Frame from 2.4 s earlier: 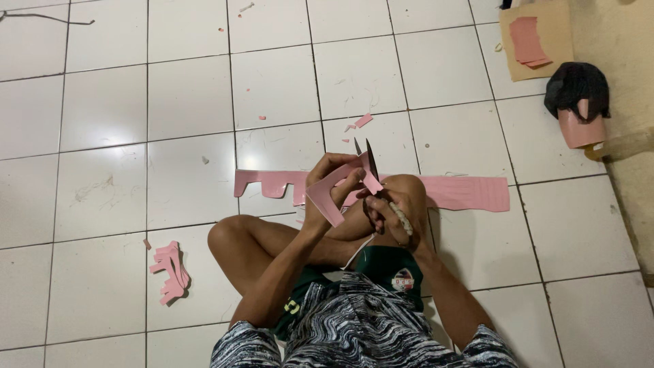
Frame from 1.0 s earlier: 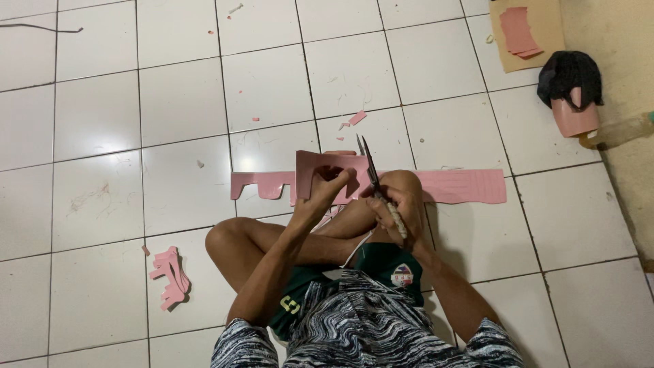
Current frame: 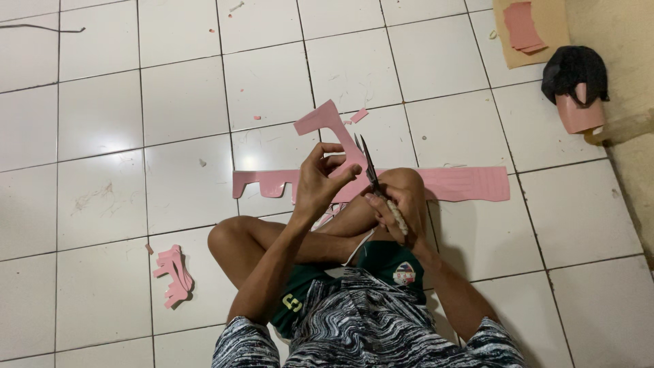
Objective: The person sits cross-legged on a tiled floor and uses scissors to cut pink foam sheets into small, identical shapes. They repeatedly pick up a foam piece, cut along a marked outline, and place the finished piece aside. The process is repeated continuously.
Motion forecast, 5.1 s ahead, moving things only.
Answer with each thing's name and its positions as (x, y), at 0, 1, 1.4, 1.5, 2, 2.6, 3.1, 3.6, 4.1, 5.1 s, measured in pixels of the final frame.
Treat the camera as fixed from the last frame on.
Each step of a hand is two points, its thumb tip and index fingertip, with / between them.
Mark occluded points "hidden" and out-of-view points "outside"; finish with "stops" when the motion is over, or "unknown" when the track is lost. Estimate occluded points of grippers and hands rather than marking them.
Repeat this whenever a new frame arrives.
slim U-shaped pink foam piece: (341, 138) (354, 146) (354, 146) (353, 147) (362, 163) (369, 192) (373, 191) (374, 196) (357, 198) (331, 180)
left hand: (358, 169)/(345, 153) (354, 166)/(354, 162) (359, 168)/(354, 160) (355, 162)/(350, 151) (362, 172)/(358, 154) (358, 173)/(353, 158) (361, 175)/(356, 164) (366, 181)/(361, 166) (359, 180)/(347, 146) (351, 169)/(340, 155)
right hand: (368, 196)/(364, 198) (369, 199)/(360, 197) (370, 200)/(365, 204) (367, 202)/(366, 209) (369, 200)/(369, 208) (373, 204)/(372, 209) (363, 205)/(360, 211) (369, 197)/(364, 202) (377, 202)/(370, 198) (364, 190)/(354, 189)

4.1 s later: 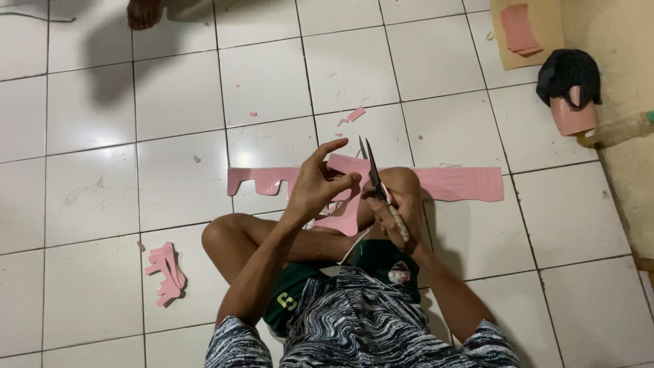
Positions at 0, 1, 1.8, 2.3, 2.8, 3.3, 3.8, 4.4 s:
metal scissors with wrapped handle: (376, 184) (367, 178) (368, 183) (372, 181) (378, 181) (381, 191) (314, 236) (299, 249)
slim U-shaped pink foam piece: (353, 196) (326, 179) (330, 170) (333, 175) (342, 176) (342, 190) (221, 271) (165, 272)
left hand: (355, 179)/(344, 144) (348, 167)/(336, 153) (348, 166)/(350, 161) (352, 168)/(352, 162) (361, 167)/(360, 159) (355, 188)/(342, 165) (233, 259)/(228, 254) (221, 232)/(228, 228)
right hand: (372, 200)/(366, 197) (360, 189)/(350, 188) (365, 198)/(363, 198) (367, 195)/(365, 201) (369, 190)/(368, 205) (379, 199)/(365, 208) (316, 243)/(317, 254) (300, 257)/(304, 264)

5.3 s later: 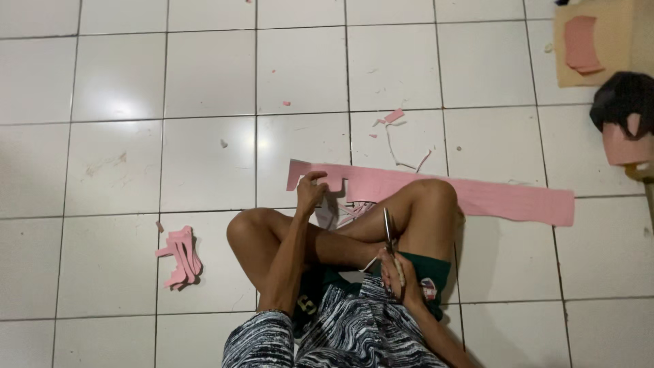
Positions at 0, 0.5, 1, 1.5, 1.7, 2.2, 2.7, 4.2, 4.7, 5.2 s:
metal scissors with wrapped handle: (391, 245) (398, 208) (402, 205) (412, 200) (435, 195) (441, 191) (407, 204) (411, 201) (404, 205) (413, 203)
long pink foam strip: (429, 189) (465, 167) (476, 172) (478, 186) stops
wide notched pink foam piece: hidden hidden hidden (369, 174) (385, 185) (391, 197) (361, 147) (429, 140) (422, 148) (433, 171)
left hand: (326, 178)/(325, 167) (382, 169)/(378, 150) (388, 186)/(386, 166) (390, 200)/(389, 178) (405, 220)/(404, 196) (390, 214)/(384, 198) (383, 172)/(382, 161) (395, 170)/(392, 139) (389, 164)/(383, 147) (399, 187)/(400, 170)
right hand: (383, 252)/(379, 263) (397, 219)/(384, 216) (394, 214)/(389, 226) (407, 206)/(402, 226) (412, 201)/(420, 193) (425, 194)/(432, 182) (403, 221)/(392, 216) (405, 218)/(395, 212) (397, 221)/(398, 227) (405, 221)/(393, 218)

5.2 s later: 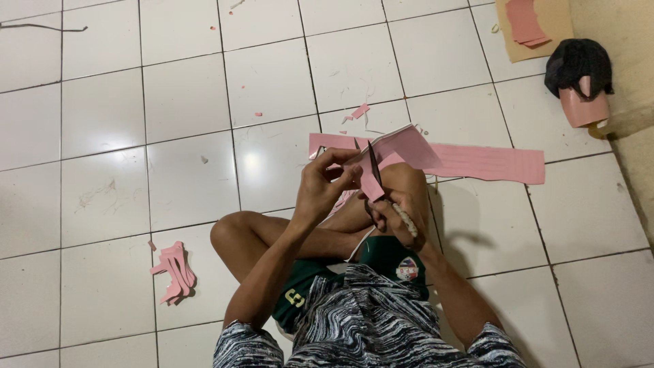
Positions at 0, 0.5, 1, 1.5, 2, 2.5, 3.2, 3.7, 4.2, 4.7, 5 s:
wide notched pink foam piece: (386, 150) (378, 146) (369, 150) (371, 147) (367, 149) (371, 160) (369, 173) (377, 196) (385, 189) (390, 173) (401, 174)
left hand: (358, 169)/(358, 154) (358, 171)/(358, 162) (355, 164)/(352, 147) (360, 170)/(357, 155) (361, 173)/(356, 159) (362, 166)/(362, 143) (361, 167)/(346, 132) (354, 168)/(360, 154) (353, 172)/(354, 161) (362, 170)/(362, 159) (366, 170)/(367, 159)
right hand: (373, 202)/(363, 201) (376, 198)/(365, 202) (376, 201)/(367, 197) (377, 198)/(366, 201) (375, 197)/(365, 203) (373, 199)/(373, 214) (378, 207)/(377, 219) (389, 214)/(381, 211) (376, 202)/(367, 208) (375, 194)/(374, 209) (379, 193)/(375, 208)

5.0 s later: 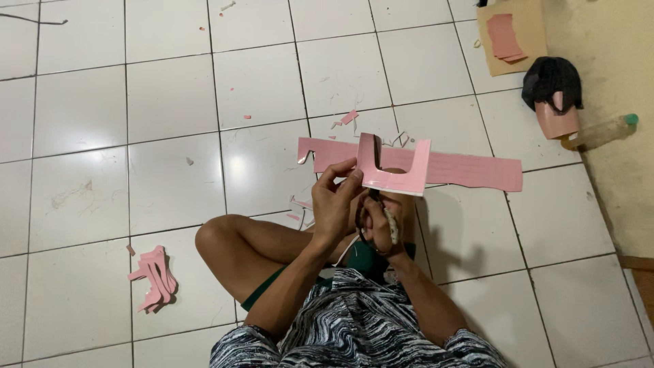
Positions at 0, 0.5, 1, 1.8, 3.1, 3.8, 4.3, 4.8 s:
metal scissors with wrapped handle: (377, 194) (384, 188) (380, 183) (380, 179) (376, 182) (416, 167) (372, 188) (373, 189)
wide notched pink foam piece: (390, 179) (338, 181) (343, 183) (345, 178) (327, 193) (351, 172) (328, 155) (328, 161)
left hand: (357, 174)/(357, 164) (346, 150)/(344, 145) (344, 152)/(344, 150) (347, 143)/(345, 145) (350, 163)/(348, 162) (371, 182)/(364, 171) (355, 161)/(343, 131) (358, 165)/(349, 137)
right hand: (368, 197)/(364, 212) (383, 196)/(378, 188) (375, 196)/(373, 189) (374, 198)/(368, 195) (381, 198)/(372, 204) (385, 177)/(390, 173) (372, 206)/(366, 196) (368, 205)/(370, 209)

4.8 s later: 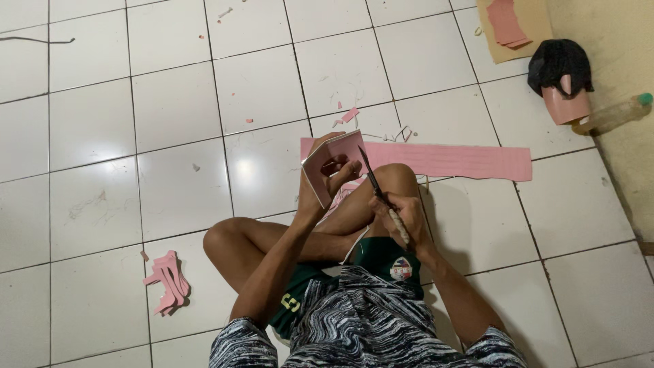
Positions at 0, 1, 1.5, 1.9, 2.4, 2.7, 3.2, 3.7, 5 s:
wide notched pink foam piece: (327, 160) (344, 184) (344, 175) (333, 164) (329, 150) (343, 143) (347, 145) (352, 157) (354, 162)
left hand: (358, 164)/(347, 135) (366, 174)/(357, 161) (366, 178)/(351, 152) (362, 173)/(363, 174) (359, 175)/(342, 171) (356, 173)/(347, 159) (347, 169)/(347, 165) (348, 174)/(349, 169) (360, 184)/(353, 165)
right hand: (371, 202)/(373, 206) (373, 199)/(363, 199) (377, 201)/(370, 192) (372, 202)/(367, 200) (369, 203)/(363, 201) (371, 205)/(369, 206) (365, 210)/(361, 210) (364, 205)/(355, 200) (367, 209)/(364, 215)

